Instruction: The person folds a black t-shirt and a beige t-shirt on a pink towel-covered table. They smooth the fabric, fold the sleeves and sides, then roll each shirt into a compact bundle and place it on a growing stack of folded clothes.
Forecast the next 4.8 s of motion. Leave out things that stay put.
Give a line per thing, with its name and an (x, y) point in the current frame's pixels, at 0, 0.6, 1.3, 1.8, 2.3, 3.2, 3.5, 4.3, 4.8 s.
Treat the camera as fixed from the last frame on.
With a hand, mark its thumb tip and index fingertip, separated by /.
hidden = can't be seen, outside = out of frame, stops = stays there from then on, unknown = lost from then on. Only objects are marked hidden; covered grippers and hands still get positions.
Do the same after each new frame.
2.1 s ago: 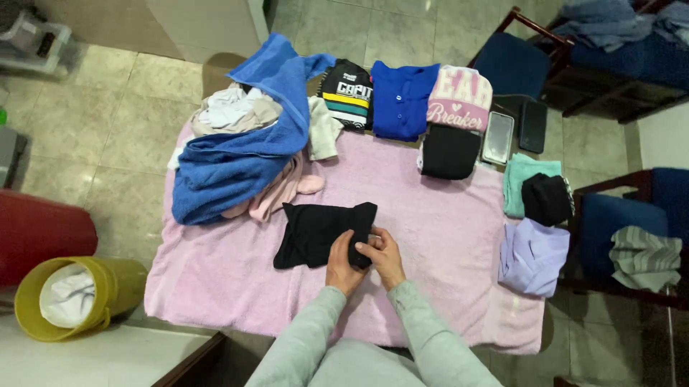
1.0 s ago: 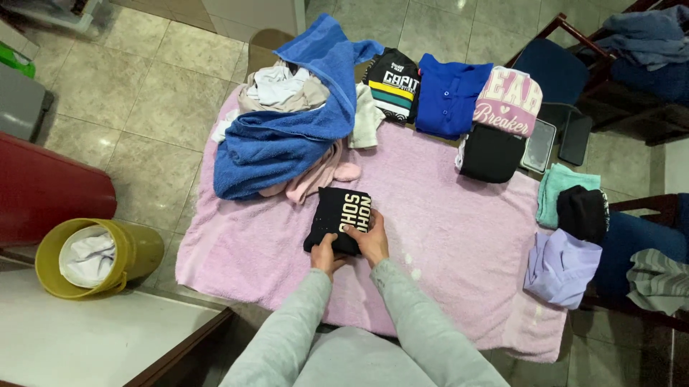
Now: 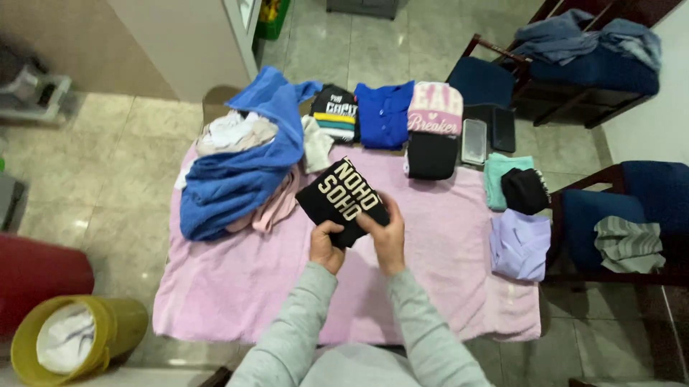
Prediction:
black NOHO SOHO t-shirt: (342, 202) (398, 221) (432, 217) (442, 213) (452, 187) (435, 103) stops
left hand: (346, 223)/(338, 206) (387, 220)/(382, 193) (432, 227)/(420, 208) (453, 206)/(449, 206) (421, 176)/(428, 180) (433, 144)/(411, 139) (441, 142)/(418, 134) (432, 148)/(418, 146) (432, 168)/(416, 168)
right hand: (358, 215)/(376, 191) (411, 226)/(419, 206) (459, 215)/(469, 207) (477, 198)/(470, 202) (484, 165)/(480, 171) (450, 104)/(455, 91) (452, 108)/(473, 84) (420, 115)/(433, 88) (439, 133)/(442, 121)

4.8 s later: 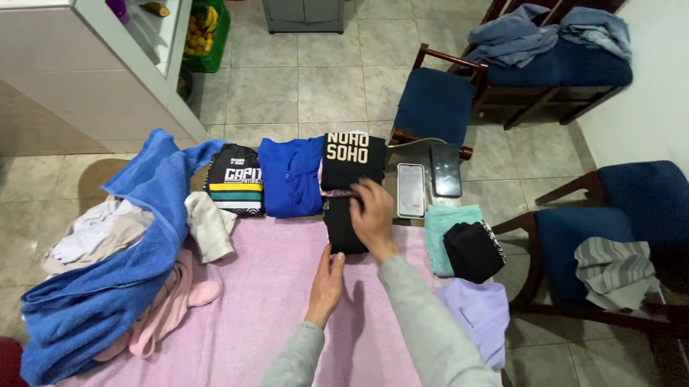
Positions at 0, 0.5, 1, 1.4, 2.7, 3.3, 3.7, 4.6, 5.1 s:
blue towel: (111, 279) (111, 279) (111, 279) (111, 279) (127, 277) (152, 288) (171, 298) (168, 301) (185, 290)
left hand: (341, 253)/(330, 244) (376, 272)/(371, 264) (371, 277)/(366, 266) (353, 277)/(356, 263) (127, 309)/(99, 274) (155, 305)/(165, 307) (211, 343)/(215, 354) (218, 319)/(199, 295) (209, 345)/(209, 339)
right hand: (352, 199)/(352, 185) (394, 224)/(406, 200) (395, 234)/(408, 212) (371, 263)/(383, 244) (179, 347)/(180, 340) (172, 334)/(180, 322) (199, 326)/(192, 320) (216, 335)/(219, 320) (216, 344)/(246, 318)

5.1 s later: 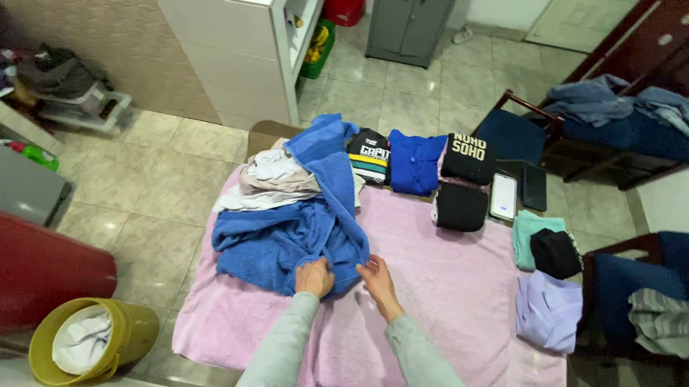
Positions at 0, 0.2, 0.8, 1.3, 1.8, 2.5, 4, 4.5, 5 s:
beige t-shirt: (283, 183) (283, 183) (283, 183) (283, 183) (283, 183) (268, 185) (277, 215) (314, 230) (355, 220)
blue towel: (301, 234) (299, 234) (294, 243) (285, 242) (276, 221) (273, 224) (302, 258) (285, 257) (285, 257)
left hand: (331, 274)/(329, 271) (328, 271)/(330, 273) (339, 300)/(337, 306) (320, 248)/(309, 223) (310, 247)/(305, 218) (302, 243)/(301, 227) (312, 243)/(305, 237) (329, 258)/(328, 251) (368, 247)/(375, 241)
right hand: (355, 266)/(369, 257) (348, 252)/(369, 256) (325, 246)/(322, 246) (318, 248)/(320, 232) (302, 180)/(303, 170) (284, 192)/(285, 186) (315, 250)/(311, 257) (375, 258)/(372, 265) (391, 271)/(409, 254)

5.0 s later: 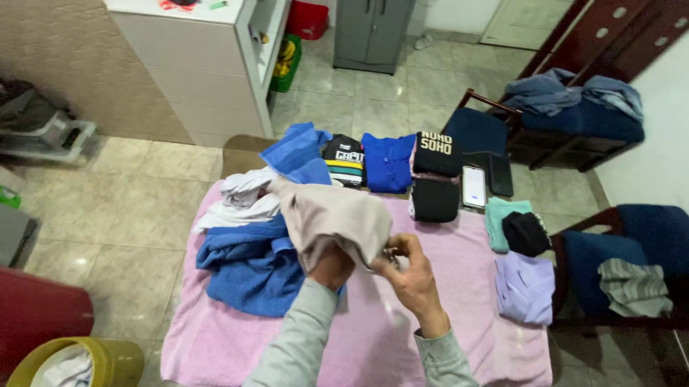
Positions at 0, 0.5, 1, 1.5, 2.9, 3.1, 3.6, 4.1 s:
beige t-shirt: (336, 220) (367, 235) (367, 248) (359, 257) (400, 263) (404, 275) (426, 274) (435, 251)
blue towel: (264, 256) (264, 256) (264, 256) (264, 256) (261, 219) stops
left hand: (351, 245)/(357, 238) (347, 235)/(355, 229) (418, 274)/(429, 276) (399, 284)/(409, 276) (301, 231)/(290, 218) (383, 263)/(379, 239) (397, 245)/(411, 236) (365, 234)/(380, 221)
right hand: (373, 261)/(388, 244) (436, 240)/(428, 239) (418, 285)/(435, 241) (386, 283)/(383, 256) (423, 251)/(426, 240) (421, 251)/(422, 250) (471, 275)/(464, 255) (531, 249)/(531, 241)

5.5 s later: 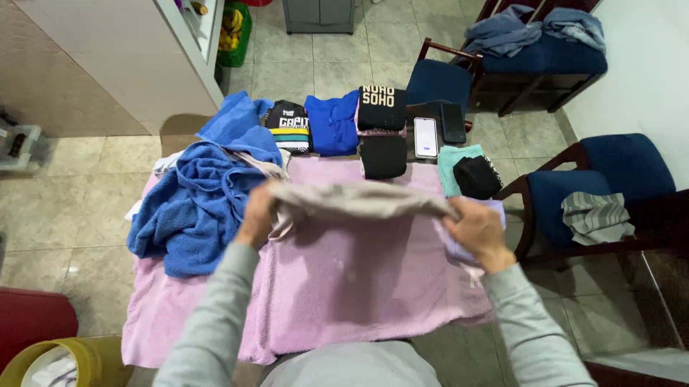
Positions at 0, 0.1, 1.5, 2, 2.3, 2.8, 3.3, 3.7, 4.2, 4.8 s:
beige t-shirt: (361, 201) (361, 219) (367, 257) (366, 237) (364, 235) (357, 238) stops
left hand: (273, 195)/(275, 187) (292, 228)/(300, 223) (297, 204)/(293, 203) (301, 173)/(289, 165) (353, 229)/(352, 208) (297, 227)/(288, 212) (344, 272)/(342, 250) (327, 286)/(324, 264) (311, 312)/(316, 291) (308, 297)/(307, 277)
right hand: (445, 220)/(447, 203) (432, 250)/(429, 236) (400, 204)/(403, 195) (418, 184)/(419, 182) (377, 217)/(381, 200) (391, 234)/(400, 216) (373, 259)/(379, 238) (388, 278)/(396, 258) (374, 294)/(375, 287) (413, 252)/(403, 237)

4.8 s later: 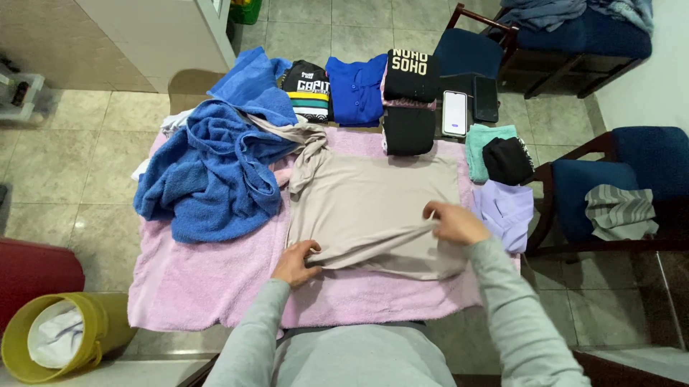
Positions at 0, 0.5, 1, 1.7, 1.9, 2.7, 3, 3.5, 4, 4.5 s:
left hand: (318, 270)/(319, 250) (304, 258)/(313, 248) (308, 255)/(312, 245) (313, 267)/(313, 250) (307, 257)/(310, 254) (316, 278)/(313, 272) (322, 279)/(317, 270) (318, 279)/(313, 273) (311, 270)/(318, 261) (320, 265)/(318, 252)
right hand: (436, 233)/(426, 216) (444, 166)/(435, 161) (350, 238)/(351, 231) (335, 266)/(340, 259) (340, 262)/(345, 258) (360, 209)/(367, 206) (392, 190)/(401, 182) (418, 171)/(417, 166) (430, 163)/(431, 157) (429, 175)/(435, 168)

